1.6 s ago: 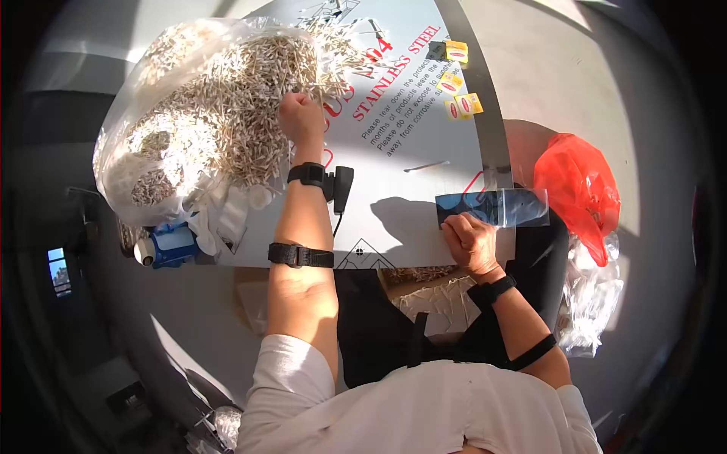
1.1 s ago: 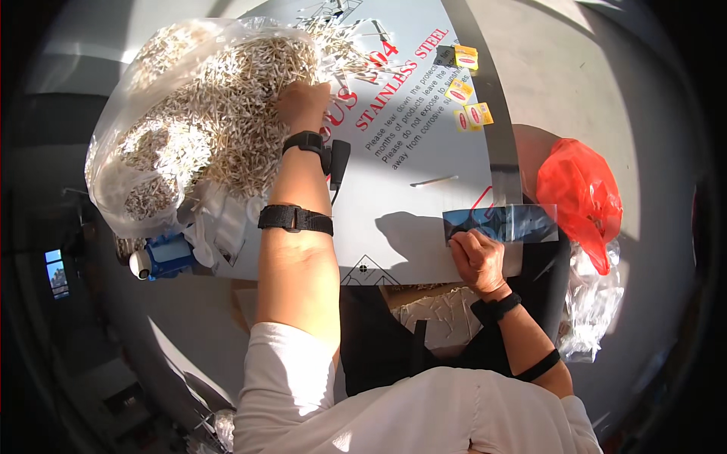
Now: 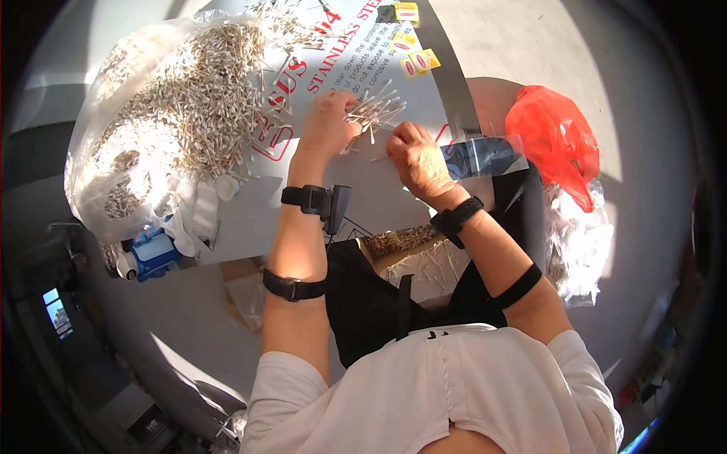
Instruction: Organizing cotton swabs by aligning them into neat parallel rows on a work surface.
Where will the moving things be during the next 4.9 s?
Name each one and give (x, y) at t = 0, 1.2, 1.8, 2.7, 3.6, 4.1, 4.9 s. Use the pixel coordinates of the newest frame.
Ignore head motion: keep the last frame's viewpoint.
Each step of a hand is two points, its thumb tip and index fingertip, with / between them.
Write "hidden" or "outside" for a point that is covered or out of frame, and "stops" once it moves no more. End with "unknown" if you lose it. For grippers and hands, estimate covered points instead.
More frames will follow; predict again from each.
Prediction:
handful of cotton swabs: (370, 112) (370, 113) (347, 124) stops
left hand: (353, 121)/(352, 108) (376, 137)/(352, 102) (364, 150)/(350, 114) (401, 214)/(395, 175) (407, 222)/(391, 183) (408, 223)/(389, 186) (410, 217)/(390, 179)
right hand: (396, 153)/(396, 150) (406, 99)/(403, 94) (406, 184)/(404, 166) (415, 194)/(412, 175) (418, 185)/(421, 181) (413, 175)/(413, 175) (422, 168)/(427, 163)

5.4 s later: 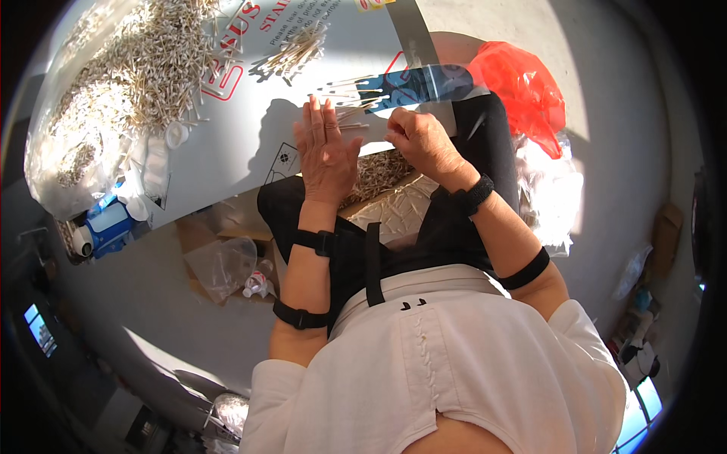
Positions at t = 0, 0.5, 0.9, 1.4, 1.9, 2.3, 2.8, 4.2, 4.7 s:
left hand: (363, 137)/(330, 101) (345, 136)/(343, 129) (317, 124)/(318, 113) (332, 106)/(331, 102) (316, 108)/(319, 107) (318, 117)/(315, 118) (327, 145)/(322, 133) (370, 149)/(334, 108) (319, 147)/(310, 125)
right hand: (388, 141)/(392, 131) (367, 106)/(367, 102) (379, 115)/(379, 111) (379, 116)/(381, 113) (382, 117)/(385, 116) (382, 121)/(385, 118) (371, 104)/(370, 97) (366, 80)/(369, 73) (386, 127)/(387, 119)

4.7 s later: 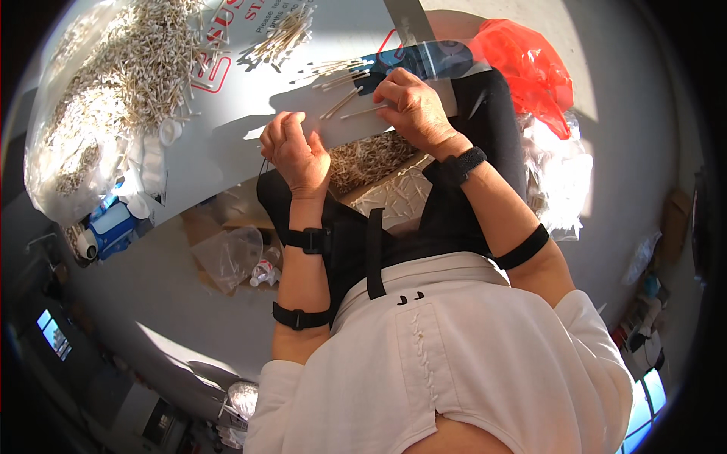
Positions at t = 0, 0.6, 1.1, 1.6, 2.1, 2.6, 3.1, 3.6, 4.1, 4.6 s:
small batch of cotton swabs: (343, 86) (343, 86) (340, 84) (342, 82) (338, 82) (340, 77) (342, 82) (348, 82) (358, 79) (360, 75)
left hand: (314, 133)/(302, 111) (309, 113)/(308, 87) (330, 112)/(311, 87) (335, 105)/(304, 82) (339, 118)/(299, 96) (357, 117)/(313, 83) (342, 109)/(294, 78) (312, 68)/(292, 50) (379, 101)/(339, 60) (384, 104)/(346, 61)
right hand: (382, 109)/(382, 100) (370, 83)/(367, 69) (365, 90)/(362, 77) (353, 60)/(355, 54) (347, 64)/(346, 58) (349, 40)/(341, 32) (361, 55)/(352, 45) (370, 44)/(361, 31) (396, 43)/(382, 36) (395, 48)/(380, 42)

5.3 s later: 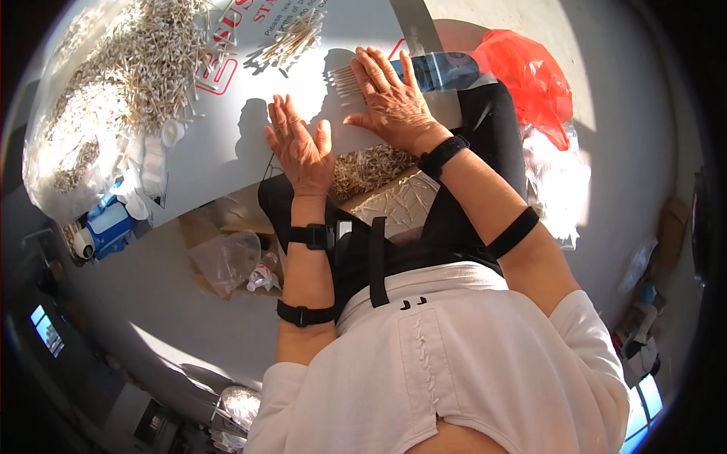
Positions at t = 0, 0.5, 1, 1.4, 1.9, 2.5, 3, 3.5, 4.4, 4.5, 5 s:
single cotton swab: hidden hidden hidden hidden hidden hidden hidden (346, 122) (369, 108) stops
left hand: (326, 121)/(284, 95) (327, 120)/(287, 95) (322, 90)/(326, 65) (343, 91)/(331, 63) (327, 74)/(306, 58) (283, 64)/(283, 64) (302, 49)/(306, 39) (347, 103)/(340, 98) (310, 40)/(317, 35) (301, 39)/(307, 34) (329, 55)/(329, 53)

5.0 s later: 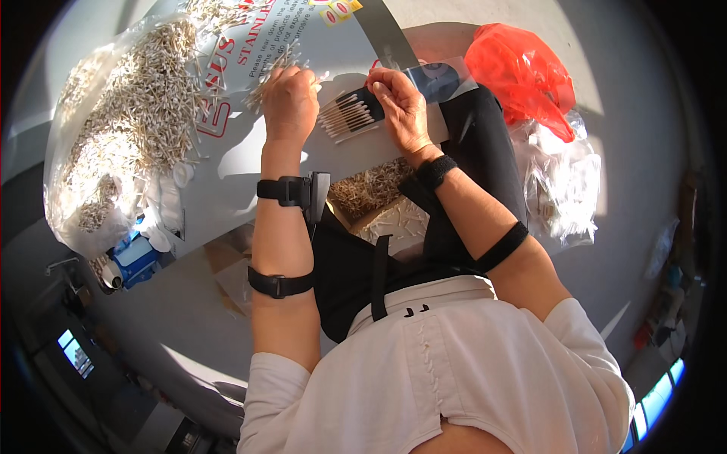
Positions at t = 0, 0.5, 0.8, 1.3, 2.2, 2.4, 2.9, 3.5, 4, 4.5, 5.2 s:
single cotton swab: (319, 78) (332, 87) (324, 98) hidden hidden hidden hidden hidden hidden hidden hidden
left hand: (312, 87)/(312, 85) (319, 88)/(322, 81) (292, 118)/(295, 93) (281, 118)/(287, 111) (318, 111)/(310, 88) (340, 110)/(327, 84) (366, 132)/(335, 99) (368, 136)/(335, 105) (325, 113)/(311, 91) (370, 133)/(332, 92) (327, 107)/(296, 89)
right hand: (373, 86)/(371, 76) (376, 83)/(368, 76) (352, 85)/(343, 72) (338, 93)/(337, 91) (362, 84)/(354, 68) (366, 82)/(358, 66) (362, 96)/(358, 91) (364, 107)/(362, 106) (371, 110)/(368, 87) (365, 83)/(357, 66) (359, 74)/(350, 61)

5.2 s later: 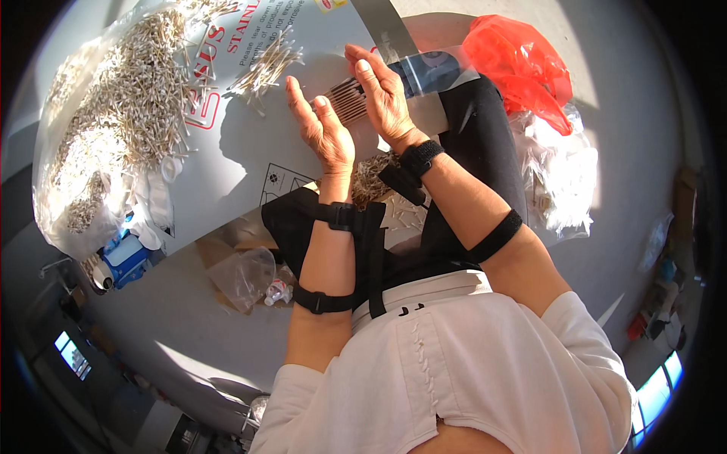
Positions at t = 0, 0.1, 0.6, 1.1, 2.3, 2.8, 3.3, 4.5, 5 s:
left hand: (321, 95)/(288, 77) (324, 88)/(293, 70) (389, 132)/(344, 86) (387, 127)/(331, 91) (355, 122)/(313, 101) (317, 103)/(315, 90) (333, 96)/(334, 91) (378, 140)/(353, 97) (375, 133)/(348, 94)
right hand: (355, 62)/(346, 48) (362, 58)/(351, 46) (388, 88)/(386, 85) (363, 87)/(366, 85) (361, 86)/(360, 81) (384, 114)/(385, 110) (368, 156)/(365, 150) (384, 109)/(382, 98) (376, 90)/(385, 91)

